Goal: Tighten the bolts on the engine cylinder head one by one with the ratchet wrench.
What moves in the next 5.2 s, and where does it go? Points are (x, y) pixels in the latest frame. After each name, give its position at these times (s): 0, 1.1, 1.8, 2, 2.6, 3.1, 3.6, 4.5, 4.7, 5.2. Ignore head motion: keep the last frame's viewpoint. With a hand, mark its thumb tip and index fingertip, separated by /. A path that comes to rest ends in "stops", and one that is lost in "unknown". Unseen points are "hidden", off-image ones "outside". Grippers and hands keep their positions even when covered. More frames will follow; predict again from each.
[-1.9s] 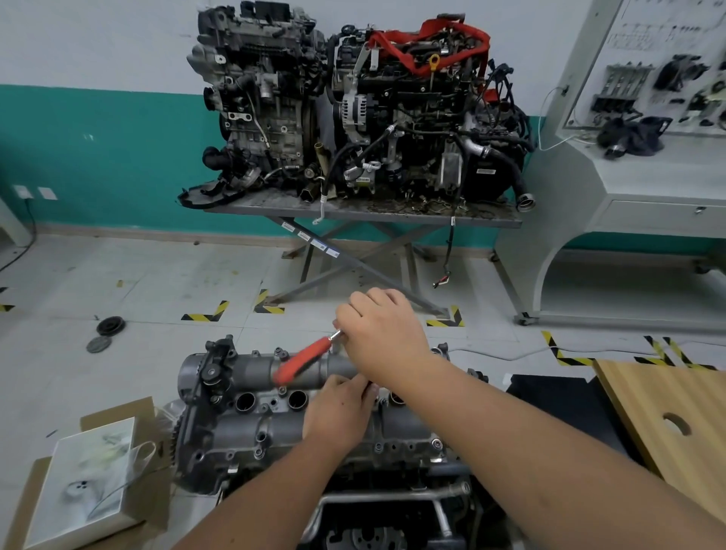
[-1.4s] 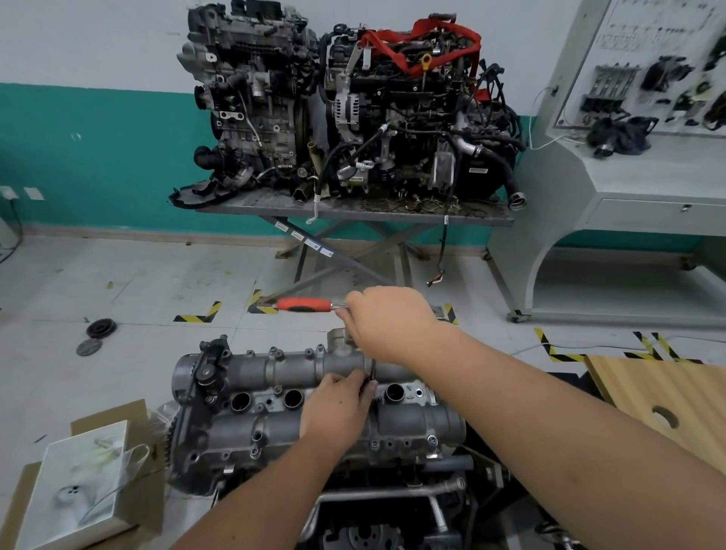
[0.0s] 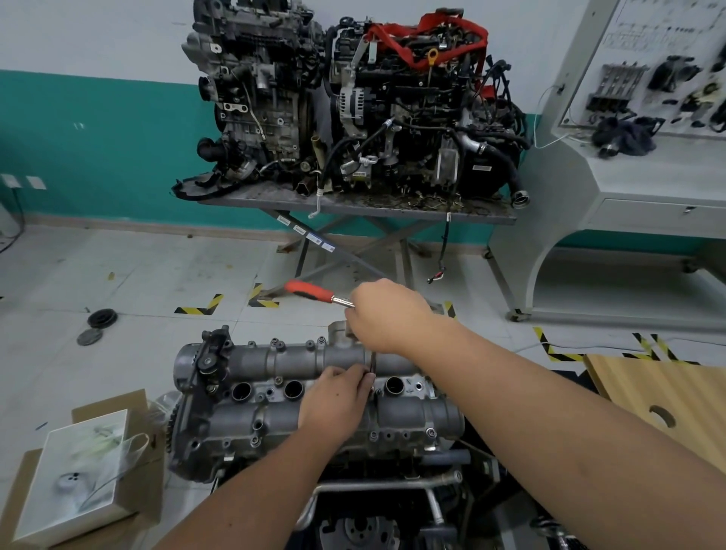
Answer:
red-handled ratchet wrench: (327, 296) (314, 309) (381, 332) (334, 347) (331, 290) (412, 299) (381, 351) (341, 283) (407, 290) (333, 350)
right hand: (356, 308)/(365, 318) (329, 302)/(343, 304) (342, 300)/(334, 286) (359, 320)/(346, 310) (344, 295)/(354, 317) (353, 300)/(365, 301) (360, 308)/(354, 295) (353, 303)/(353, 311) (351, 295)/(363, 300) (353, 320)/(345, 309)

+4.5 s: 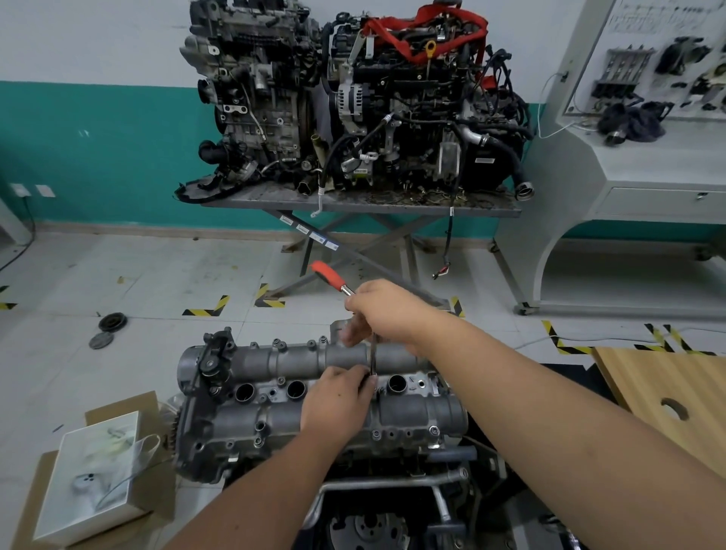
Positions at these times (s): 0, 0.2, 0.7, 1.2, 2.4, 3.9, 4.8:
red-handled ratchet wrench: (338, 282) (405, 287) (332, 350) (310, 348) (355, 285) (345, 287) (321, 322)
right hand: (350, 302)/(351, 310) (349, 294)/(361, 299) (351, 319)/(344, 309) (329, 323)/(335, 315) (344, 305)/(344, 306) (346, 320)/(353, 319) (345, 310)/(352, 300)

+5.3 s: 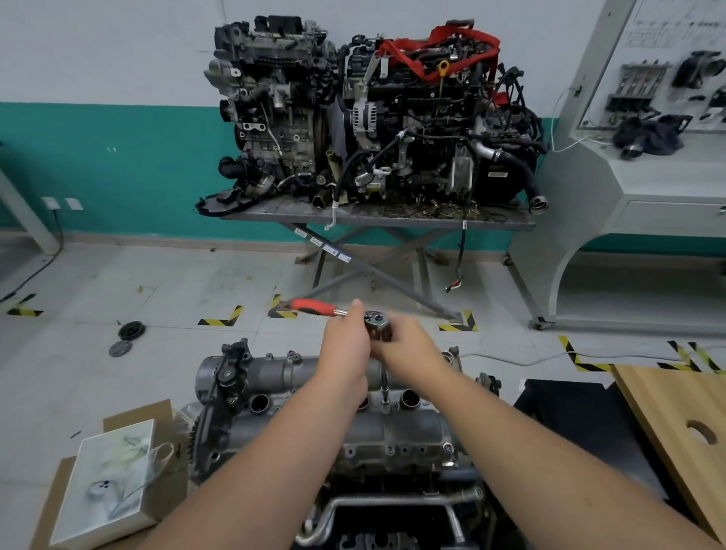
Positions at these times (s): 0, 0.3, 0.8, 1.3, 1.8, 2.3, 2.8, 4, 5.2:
red-handled ratchet wrench: (332, 310) (385, 288) (451, 365) (369, 340) (383, 292) (435, 367) (347, 306) (378, 346) (423, 367)
steel extension bar with bit socket: (383, 374) (393, 356) (391, 358) (388, 359) (385, 361) (388, 355) (391, 349) hidden hidden
left hand: (357, 303)/(373, 316) (392, 307)/(394, 324) (432, 346)/(413, 344) (401, 305)/(429, 301) (397, 309)/(403, 319) (431, 342)/(405, 341) (372, 298)/(393, 303) (398, 304)/(409, 298) (437, 346)/(409, 354)
right hand: (363, 341)/(358, 338) (379, 365)/(390, 381) (393, 373)/(385, 363) (389, 374)/(379, 361) (379, 376)/(382, 374) unknown

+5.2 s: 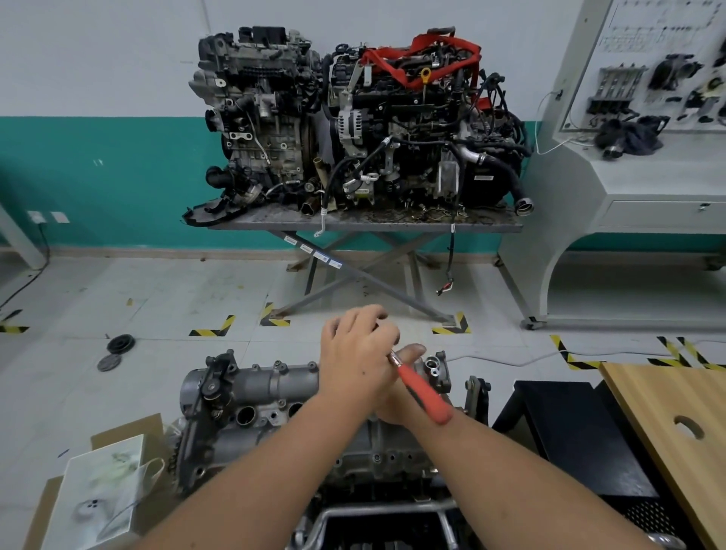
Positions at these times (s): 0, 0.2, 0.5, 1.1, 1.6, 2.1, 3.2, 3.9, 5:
red-handled ratchet wrench: (406, 373) (347, 363) (338, 300) (375, 296) (388, 301) (361, 355) (411, 313) (326, 316) (372, 378)
steel extension bar with bit socket: hidden hidden (368, 358) (369, 367) (368, 371) hidden (369, 376) (372, 362) (370, 363)
left hand: (419, 352)/(393, 361) (372, 314)/(387, 311) (353, 301)/(366, 315) (384, 309)/(384, 320) (385, 316)/(383, 332) (389, 316)/(398, 313) (393, 321)/(381, 334) (361, 307)/(374, 318) (392, 325)/(396, 330)

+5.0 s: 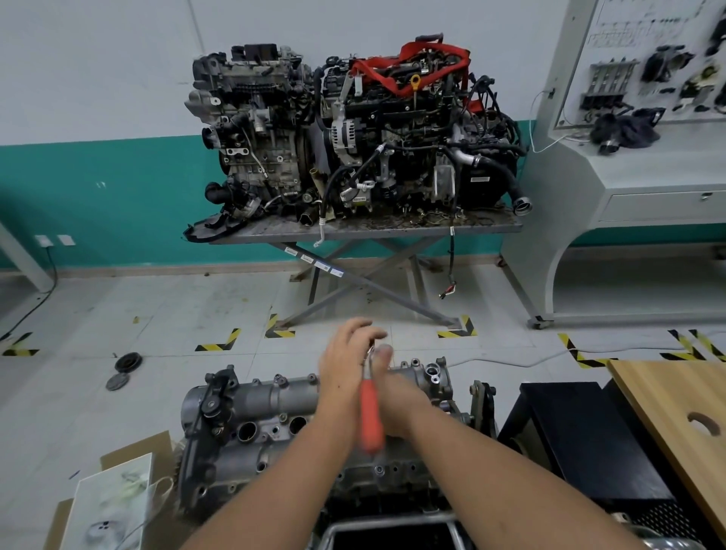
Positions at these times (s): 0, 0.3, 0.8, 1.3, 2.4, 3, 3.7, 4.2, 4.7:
red-handled ratchet wrench: (369, 389) (328, 321) (399, 325) (308, 353) (338, 300) (399, 304) (641, 523) outside outside
steel extension bar with bit socket: (369, 373) (368, 373) (368, 390) (366, 376) (374, 366) (345, 394) hidden hidden outside
left hand: (386, 334)/(391, 339) (358, 319)/(366, 330) (378, 351)/(389, 361) (341, 323)/(364, 332) (355, 291)/(387, 329) (395, 302)/(374, 348) (580, 402)/(548, 440) outside outside
right hand: (362, 382)/(377, 393) (368, 397)/(370, 395) (365, 400)/(371, 399) (371, 401)/(374, 405) (368, 379)/(377, 392) (426, 294)/(432, 267) (578, 445)/(593, 479) outside outside

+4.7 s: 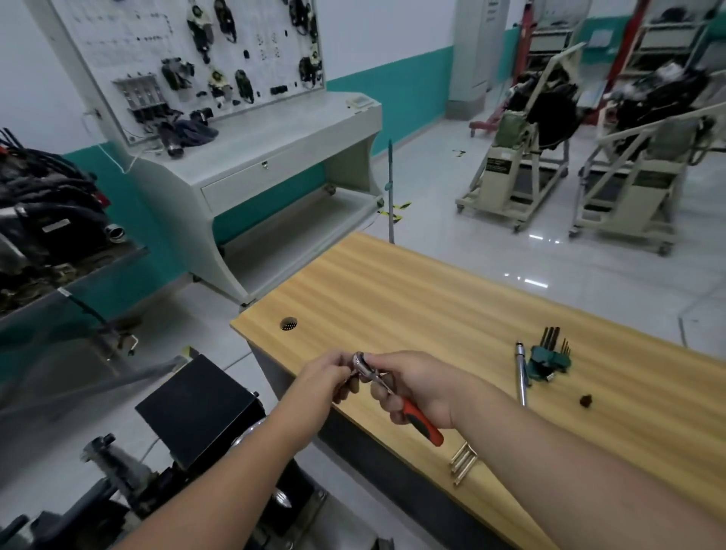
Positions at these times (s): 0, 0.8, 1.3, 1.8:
red-handled ratchet wrench: (399, 399) (400, 363) (403, 400) (400, 391)
steel extension bar with bit socket: (347, 380) (326, 388) (361, 404) (388, 390)
left hand: (351, 369)/(366, 378) (331, 324)/(342, 333) (363, 351)/(369, 358) (385, 366)/(386, 361)
right hand: (361, 355)/(361, 379) (377, 325)/(374, 341) (399, 378)/(398, 382) (402, 380)/(399, 377)

